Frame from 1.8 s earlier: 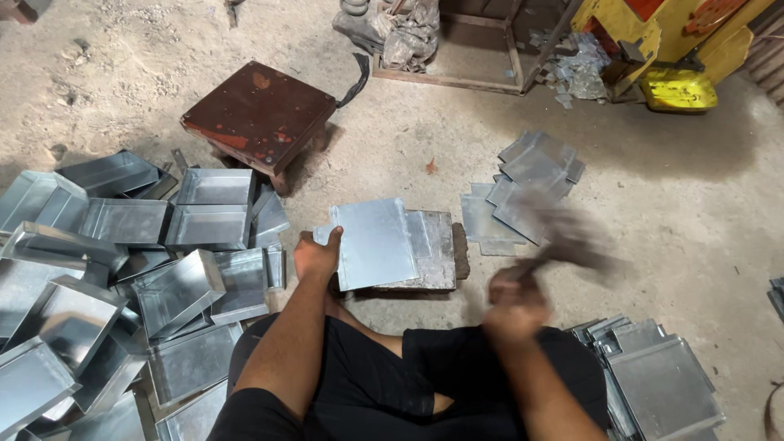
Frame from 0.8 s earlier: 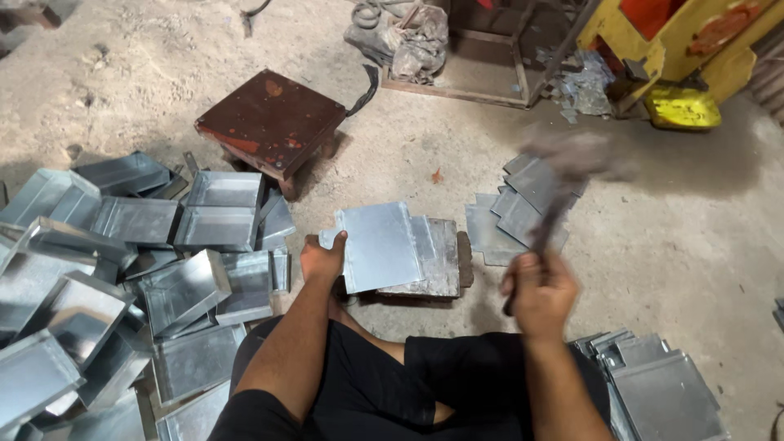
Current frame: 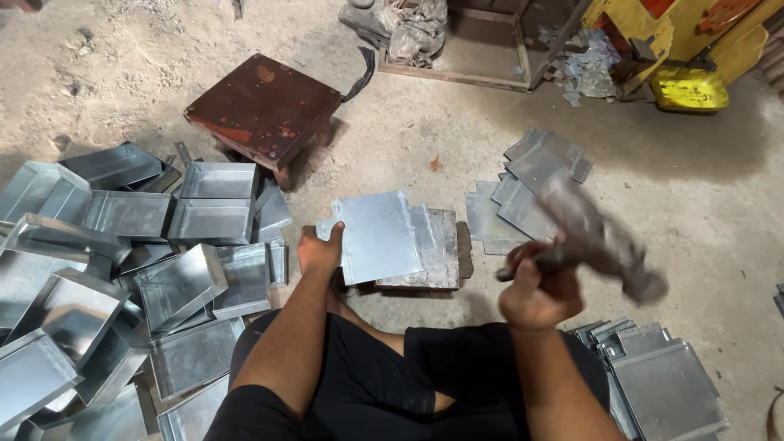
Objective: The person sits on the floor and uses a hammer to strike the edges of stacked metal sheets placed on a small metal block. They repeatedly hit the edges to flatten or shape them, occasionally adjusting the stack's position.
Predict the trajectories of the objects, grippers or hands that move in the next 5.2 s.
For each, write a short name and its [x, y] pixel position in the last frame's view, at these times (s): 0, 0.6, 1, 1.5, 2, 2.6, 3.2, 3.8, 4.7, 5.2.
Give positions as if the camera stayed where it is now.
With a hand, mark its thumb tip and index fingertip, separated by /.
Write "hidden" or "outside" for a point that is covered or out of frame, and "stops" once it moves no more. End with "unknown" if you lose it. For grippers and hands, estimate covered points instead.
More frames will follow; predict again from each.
ball-peen hammer: [576, 247] [563, 228] [489, 215] [451, 238] [434, 257] [433, 252] [439, 248] [439, 242] [485, 258] [470, 255]
right hand: [529, 267]/[547, 242] [512, 261]/[521, 243] [489, 253]/[503, 235] [455, 267]/[461, 242] [444, 274]/[451, 252] [440, 278]/[446, 256] [446, 276]/[449, 253] [447, 275]/[453, 251] [473, 282]/[483, 267] [463, 284]/[477, 263]

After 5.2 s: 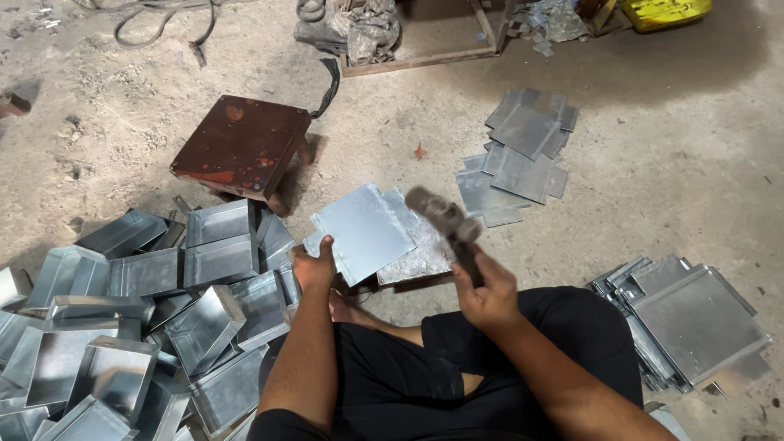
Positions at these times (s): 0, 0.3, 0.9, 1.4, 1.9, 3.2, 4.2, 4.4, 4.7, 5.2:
ball-peen hammer: [456, 235] [438, 247] [466, 261] [454, 259] [466, 245] [442, 278] stops
notched flat metal sheet: [363, 234] [360, 228] [366, 235] [389, 162] [549, 117] stops
notched flat metal sheet: [699, 326] [699, 326] [699, 326] [699, 326] [699, 326] [730, 325] [566, 227] [417, 241] [401, 240] [398, 253]
left hand: [329, 236]/[299, 246] [329, 238]/[299, 245] [321, 241]/[314, 254] [361, 206]/[369, 206] [377, 242]/[377, 233] [355, 262]/[354, 263] [381, 261]/[386, 258] [355, 257]/[388, 251] [355, 247]/[365, 256] [340, 249]/[344, 250]
right hand: [453, 266]/[463, 242] [449, 282]/[451, 269] [460, 275]/[465, 283] [441, 284]/[446, 281] [452, 281]/[465, 260] [631, 296]/[687, 257] [547, 254]/[629, 159] [423, 281]/[420, 214] [349, 294]/[352, 231] [463, 256]/[470, 246]

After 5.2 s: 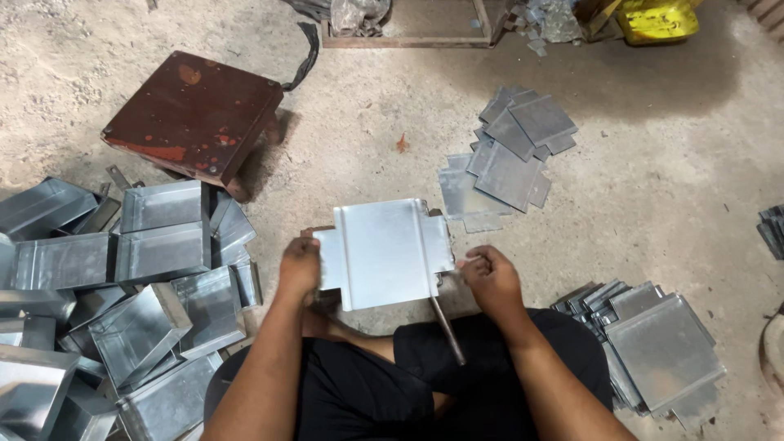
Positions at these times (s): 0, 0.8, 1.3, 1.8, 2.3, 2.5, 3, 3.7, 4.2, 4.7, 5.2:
ball-peen hammer: [443, 321] [491, 216] [441, 233] [661, 274] [492, 185] [651, 282] [555, 201] [670, 253] [505, 179] [436, 208] [422, 247]
notched flat metal sheet: [385, 252] [348, 270] [353, 269] [349, 266] [349, 265] [352, 268] stops
left hand: [316, 240]/[320, 241] [313, 241]/[277, 242] [327, 237]/[296, 238] [328, 233]/[296, 234] [328, 232]/[299, 234] [329, 233]/[299, 235] stops
right hand: [455, 260]/[461, 249] [488, 251]/[495, 226] [454, 255]/[459, 229] [579, 231]/[586, 222] [500, 217]/[516, 184] [557, 254]/[580, 215] [542, 215]/[545, 190] [577, 245]/[581, 219] [503, 212]/[512, 181] [444, 229]/[450, 210] [429, 257]/[440, 240]

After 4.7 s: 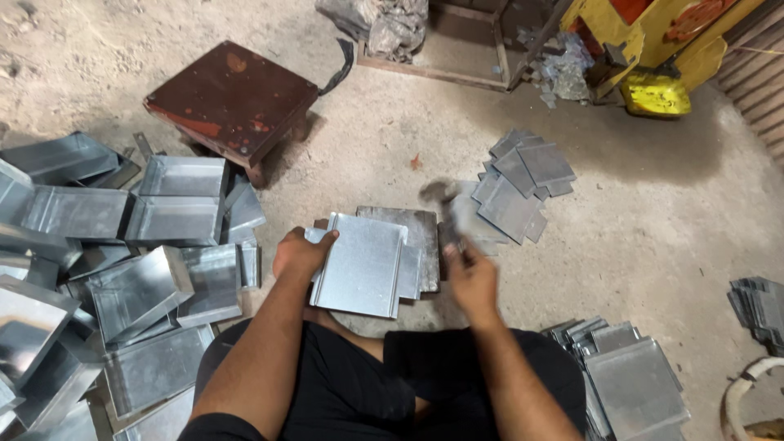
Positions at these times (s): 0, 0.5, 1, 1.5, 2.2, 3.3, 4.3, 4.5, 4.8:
ball-peen hammer: [448, 223] [429, 259] [641, 299] [613, 226] [418, 256] [417, 260] [415, 257] [437, 250] [697, 339]
left hand: [338, 235]/[302, 234] [340, 238]/[304, 237] [339, 238]/[305, 238] [339, 240]/[306, 240] [323, 249]/[293, 239] [156, 351]/[144, 362] [338, 242]/[293, 219] [343, 252]/[297, 231] [345, 247]/[301, 227]
right hand: [448, 250]/[456, 235] [430, 275]/[441, 262] [557, 290]/[569, 262] [566, 261]/[567, 235] [421, 282]/[428, 265] [418, 279]/[426, 264] [419, 279]/[425, 268] [442, 273]/[446, 261] [629, 320]/[625, 279]

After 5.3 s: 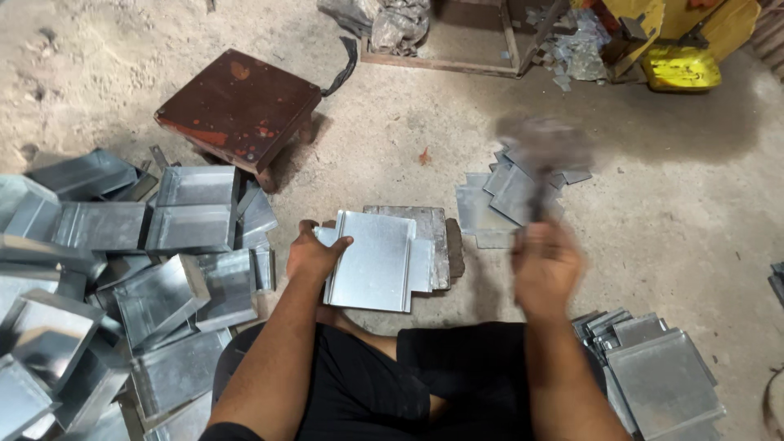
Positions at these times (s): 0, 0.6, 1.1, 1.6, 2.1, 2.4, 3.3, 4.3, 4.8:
ball-peen hammer: [540, 184] [504, 184] [441, 241] [567, 297] [720, 202] [432, 252] [565, 163] [455, 260] [703, 260]
right hand: [535, 223]/[525, 225] [499, 226]/[491, 233] [445, 268]/[450, 261] [516, 282]/[519, 256] [622, 257]/[611, 229] [445, 277]/[451, 266] [551, 218]/[562, 194] [452, 268]/[466, 248] [641, 279]/[663, 237]

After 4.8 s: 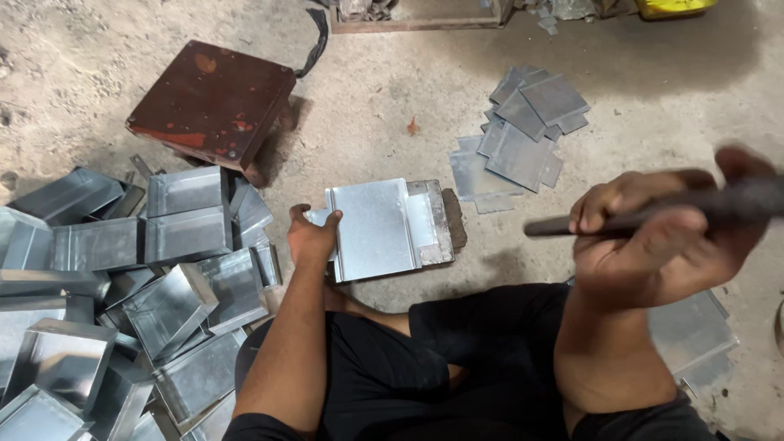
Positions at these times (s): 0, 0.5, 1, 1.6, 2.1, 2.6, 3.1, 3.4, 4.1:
ball-peen hammer: [723, 206] [514, 165] [430, 208] [431, 228] [494, 239] [666, 236] [539, 156] [455, 222] [433, 233]
left hand: [341, 215]/[305, 210] [338, 211]/[302, 205] [332, 209]/[298, 204] [326, 211]/[299, 202] [322, 214]/[300, 204] [320, 209]/[299, 200] [329, 209]/[299, 201] stops
right hand: [658, 233]/[678, 185] [499, 205]/[500, 195] [431, 236]/[447, 200] [436, 244]/[446, 230] [471, 242]/[475, 234] [540, 225]/[545, 219] [504, 205]/[505, 201] [449, 247]/[455, 237] [443, 245]/[450, 240]

